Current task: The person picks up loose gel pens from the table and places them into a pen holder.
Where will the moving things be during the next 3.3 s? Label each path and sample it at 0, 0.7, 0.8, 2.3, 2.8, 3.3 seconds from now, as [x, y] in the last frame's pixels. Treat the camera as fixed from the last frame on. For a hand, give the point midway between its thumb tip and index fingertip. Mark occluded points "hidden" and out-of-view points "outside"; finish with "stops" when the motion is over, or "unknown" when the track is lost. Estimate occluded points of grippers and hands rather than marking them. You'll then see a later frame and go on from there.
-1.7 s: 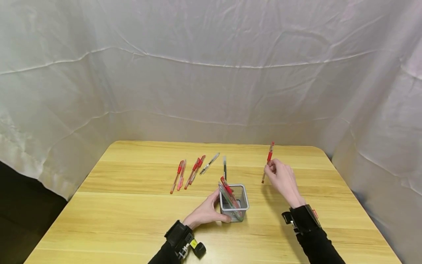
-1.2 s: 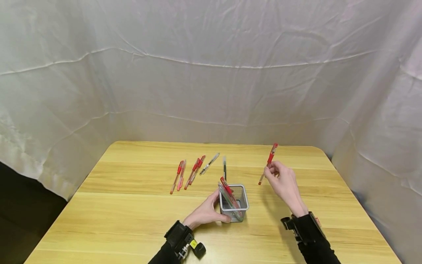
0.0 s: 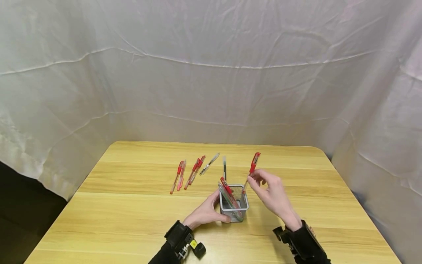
red gel pen: [251, 173] [243, 180] [243, 181] [236, 190] stops
left hand: [232, 202] [232, 203] [232, 203] [230, 203] [222, 199] [223, 182]
right hand: [250, 179] [244, 185] [243, 186] [234, 201] stops

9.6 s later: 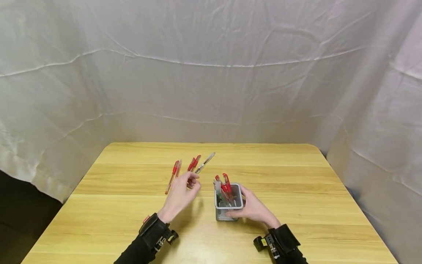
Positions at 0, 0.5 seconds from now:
left hand: [200, 182] [190, 178]

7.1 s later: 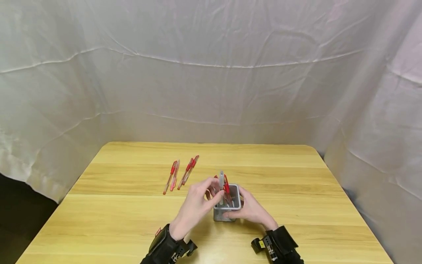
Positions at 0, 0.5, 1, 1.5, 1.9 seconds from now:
black gel pen with clear cap: [222, 188] [223, 191] [226, 200] [231, 202] [231, 202]
left hand: [224, 190] [226, 194] [225, 197] [217, 190] [206, 184]

